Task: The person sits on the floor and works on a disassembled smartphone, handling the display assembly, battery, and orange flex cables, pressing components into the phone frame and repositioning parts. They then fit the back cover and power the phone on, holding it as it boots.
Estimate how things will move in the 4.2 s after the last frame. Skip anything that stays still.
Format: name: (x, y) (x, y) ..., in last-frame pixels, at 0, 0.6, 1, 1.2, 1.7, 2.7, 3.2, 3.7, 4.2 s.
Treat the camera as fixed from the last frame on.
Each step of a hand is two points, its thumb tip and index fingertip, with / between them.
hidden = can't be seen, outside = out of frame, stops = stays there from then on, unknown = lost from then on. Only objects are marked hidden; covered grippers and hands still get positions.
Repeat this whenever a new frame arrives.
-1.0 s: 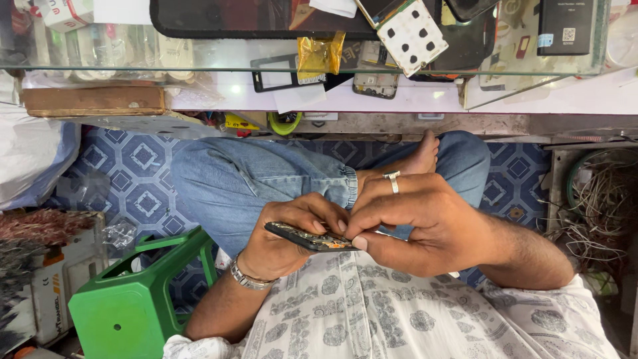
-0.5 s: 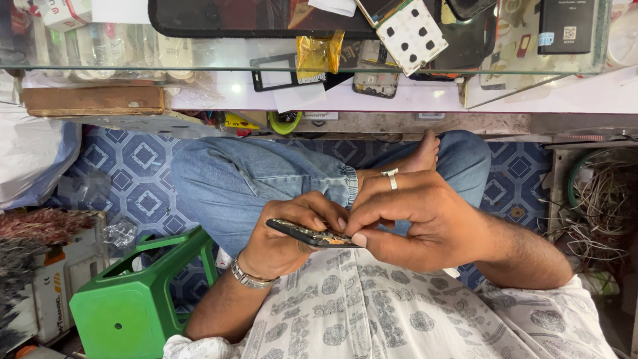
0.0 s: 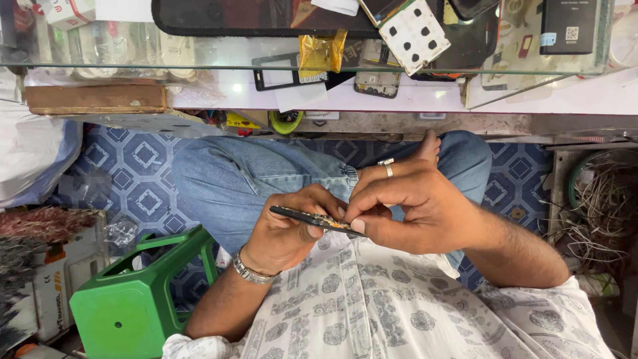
black smartphone: (316, 220) (319, 216) (320, 214) (320, 214) (320, 212) (308, 173) (318, 168) (332, 173) (327, 170)
left hand: (317, 232)/(319, 217) (319, 228)/(326, 217) (318, 224)/(322, 210) (318, 223)/(324, 210) (318, 222)/(326, 215) (305, 178)/(308, 166) (317, 182)/(323, 167) (289, 177)/(329, 154) (283, 153)/(321, 138)
right hand: (365, 224)/(352, 219) (364, 221)/(353, 216) (364, 218)/(353, 214) (364, 218)/(353, 214) (361, 218)/(353, 212) (338, 182)/(334, 162) (333, 182)/(327, 162) (346, 167)/(335, 157) (337, 158)/(327, 151)

